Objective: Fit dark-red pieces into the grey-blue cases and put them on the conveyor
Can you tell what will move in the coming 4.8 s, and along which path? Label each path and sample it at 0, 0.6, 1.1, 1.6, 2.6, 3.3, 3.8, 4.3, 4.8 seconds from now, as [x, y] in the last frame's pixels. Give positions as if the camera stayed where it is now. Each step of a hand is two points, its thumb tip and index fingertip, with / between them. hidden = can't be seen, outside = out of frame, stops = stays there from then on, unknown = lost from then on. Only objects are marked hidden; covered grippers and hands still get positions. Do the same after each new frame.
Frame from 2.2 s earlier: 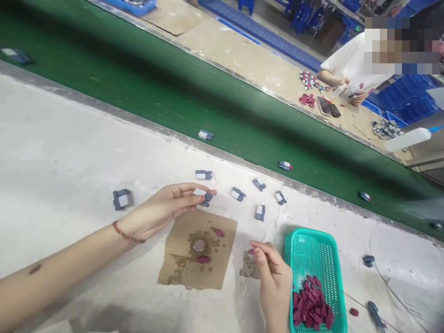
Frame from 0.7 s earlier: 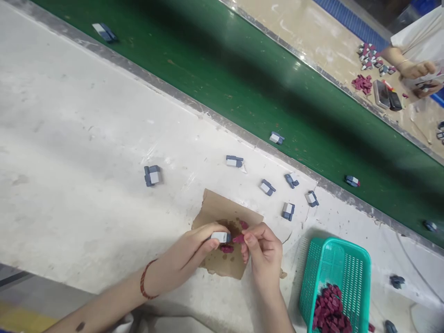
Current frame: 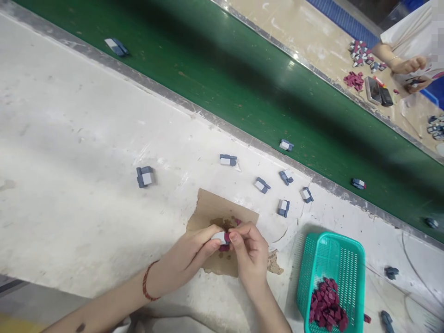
grey-blue case: [219, 238] [277, 247] [303, 153] [385, 201] stops
grey-blue case: [286, 145] [286, 145] [286, 145] [318, 168] [201, 207] [211, 234] [212, 235] [233, 237] [260, 120]
dark-red piece: [228, 237] [279, 245] [327, 162] [335, 166] stops
dark-red piece: hidden hidden hidden [356, 304] [218, 235] [229, 238] [221, 236] [246, 241] [252, 116]
left hand: [220, 237]/[211, 255] [259, 240]/[262, 238] [289, 145]/[287, 140] [328, 174]/[333, 175] [209, 218]/[214, 200] [213, 236]/[220, 235] [215, 240]/[217, 238] [237, 242]/[232, 240] [250, 118]/[251, 109]
right hand: [234, 229]/[228, 241] [316, 272]/[289, 271] [327, 287]/[321, 291] [346, 292]/[329, 282] [222, 235]/[220, 247] [236, 227]/[234, 240] [224, 228]/[221, 240] [244, 229]/[239, 241] [336, 286]/[328, 279]

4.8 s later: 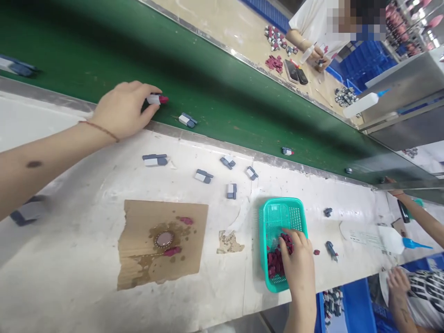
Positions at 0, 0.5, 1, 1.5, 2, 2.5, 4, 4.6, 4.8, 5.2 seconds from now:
grey-blue case: [153, 99] [163, 107] stops
grey-blue case: [187, 120] [208, 126] [189, 184] [152, 213] [151, 220] [148, 228] [141, 242] [142, 233] [164, 165] [188, 115]
dark-red piece: [163, 100] [237, 127] [289, 147] stops
dark-red piece: hidden hidden [268, 231] [152, 233] [130, 233] [133, 232] [125, 235] [146, 230] [174, 166] [198, 116]
left hand: [162, 103]/[163, 93] [210, 130]/[214, 127] [182, 178]/[190, 172] [128, 208]/[139, 205] [123, 217]/[142, 205] [136, 229]/[137, 223] [151, 242]/[155, 238] [161, 236]/[168, 231] [179, 170]/[183, 164] [185, 111]/[183, 101]
right hand: [283, 234]/[279, 232] [280, 237]/[277, 238] [269, 230]/[268, 222] [170, 230]/[170, 238] [153, 231]/[155, 241] [158, 225]/[158, 237] [151, 232]/[157, 239] [168, 230]/[166, 237] [229, 220]/[223, 214] [289, 243]/[284, 236]

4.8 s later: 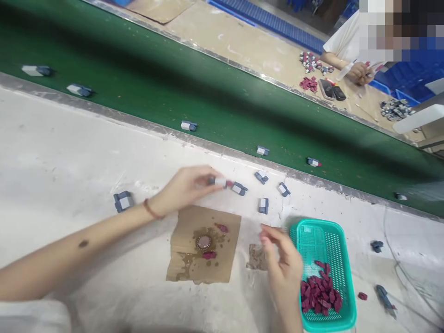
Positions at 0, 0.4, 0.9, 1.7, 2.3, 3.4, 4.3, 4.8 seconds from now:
grey-blue case: [218, 181] [231, 138] [364, 182] stops
grey-blue case: [263, 151] [263, 151] [263, 151] [283, 171] [176, 220] [172, 244] [184, 247] [187, 246]
grey-blue case: [189, 126] [209, 149] [229, 173] [228, 179] stops
dark-red piece: [229, 184] [241, 140] [277, 154] stops
dark-red piece: hidden hidden hidden [313, 261] [194, 249] [188, 242] [188, 240] [199, 244]
left hand: [226, 186]/[228, 181] [230, 135]/[228, 126] [231, 177]/[228, 169] [288, 181]/[289, 170] [171, 218]/[176, 215] [185, 241]/[175, 251] [193, 251]/[192, 261] [201, 250]/[194, 260]
right hand: [265, 238]/[259, 231] [325, 277]/[318, 268] [319, 272]/[310, 266] [305, 262]/[306, 258] [207, 246]/[197, 248] [207, 243]/[195, 250] [200, 247]/[200, 247] [211, 248]/[204, 251]

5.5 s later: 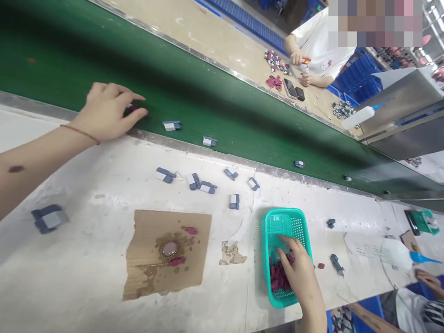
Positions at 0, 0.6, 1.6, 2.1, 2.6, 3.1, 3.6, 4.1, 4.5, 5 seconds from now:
grey-blue case: [128, 109] [273, 157] stops
grey-blue case: [209, 142] [209, 142] [204, 166] [115, 241] [124, 239] [125, 243] [140, 258] [138, 262] [147, 236] [121, 105]
grey-blue case: [171, 126] [199, 157] [202, 168] [203, 174] stops
dark-red piece: [236, 189] [278, 159] stops
dark-red piece: hidden [276, 238] [202, 242] [151, 244] [147, 244] [149, 241] [139, 250] [144, 257] [153, 235] [131, 106]
left hand: [148, 109]/[143, 100] [196, 158]/[201, 155] [207, 151]/[203, 166] [119, 206]/[116, 234] [127, 239]/[139, 228] [126, 240]/[144, 242] [143, 259]/[135, 280] [145, 261]/[136, 281] [155, 232]/[159, 243] [140, 107]/[130, 97]
right hand: [281, 246]/[276, 236] [276, 236]/[275, 232] [213, 243]/[208, 245] [168, 246]/[161, 256] [165, 246]/[159, 253] [167, 241]/[167, 247] [155, 252]/[157, 250] [157, 257]/[156, 261] [179, 246]/[171, 238] [276, 258]/[270, 251]

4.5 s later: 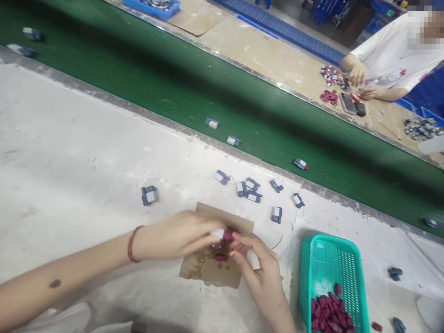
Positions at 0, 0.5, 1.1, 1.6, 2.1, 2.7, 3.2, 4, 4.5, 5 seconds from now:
grey-blue case: [217, 235] [219, 127] [330, 177] stops
grey-blue case: [212, 123] [212, 123] [235, 136] [214, 215] [198, 219] [206, 237] [207, 244] [246, 184] [266, 171] [290, 157]
grey-blue case: [234, 141] [234, 141] [234, 141] [234, 141] [234, 141] [234, 141] [234, 141] [234, 141] [234, 141] [230, 164]
dark-red piece: [228, 237] [226, 129] [336, 178] stops
dark-red piece: hidden hidden [327, 285] [247, 255] [210, 236] [224, 234] [213, 236] [261, 186] [281, 174] [300, 162]
left hand: [220, 232]/[216, 242] [215, 124]/[209, 116] [240, 137]/[239, 138] [220, 219]/[218, 222] [199, 220]/[202, 215] [205, 237]/[210, 243] [209, 245]/[212, 254] [251, 186]/[247, 188] [278, 148]/[279, 145] [352, 209]/[353, 201]
right hand: [234, 251]/[228, 241] [319, 298]/[310, 285] [322, 282]/[320, 280] [245, 260]/[239, 259] [220, 247]/[211, 246] [232, 238]/[229, 238] [218, 245]/[214, 245] [301, 268]/[293, 257] [341, 297]/[327, 280] [340, 297]/[331, 293]

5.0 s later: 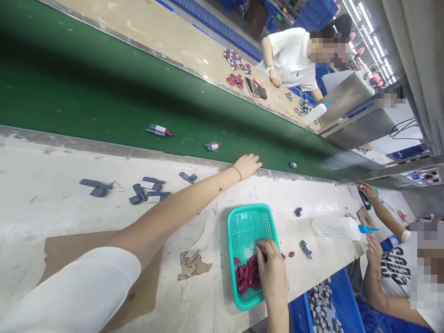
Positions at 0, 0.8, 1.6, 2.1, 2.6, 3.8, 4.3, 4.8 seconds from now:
grey-blue case: [89, 170] [24, 245] outside [3, 275] [31, 281] [75, 109] [117, 111] [117, 111]
grey-blue case: hidden hidden hidden hidden hidden hidden [154, 120] [87, 186]
dark-red piece: hidden [160, 252] [84, 273] [100, 263] [89, 268] hidden hidden [134, 124]
left hand: [263, 171]/[264, 164] [82, 231]/[101, 226] [22, 257]/[49, 242] [44, 270]/[86, 257] [68, 274]/[91, 285] [110, 114]/[110, 104] [168, 126]/[174, 126] [106, 180]/[115, 176]
right hand: [258, 244]/[254, 244] [153, 257]/[157, 251] [87, 274]/[80, 285] [96, 264]/[95, 266] [82, 269]/[76, 269] [253, 243]/[247, 236] [237, 258]/[229, 260] [235, 239]/[232, 238]

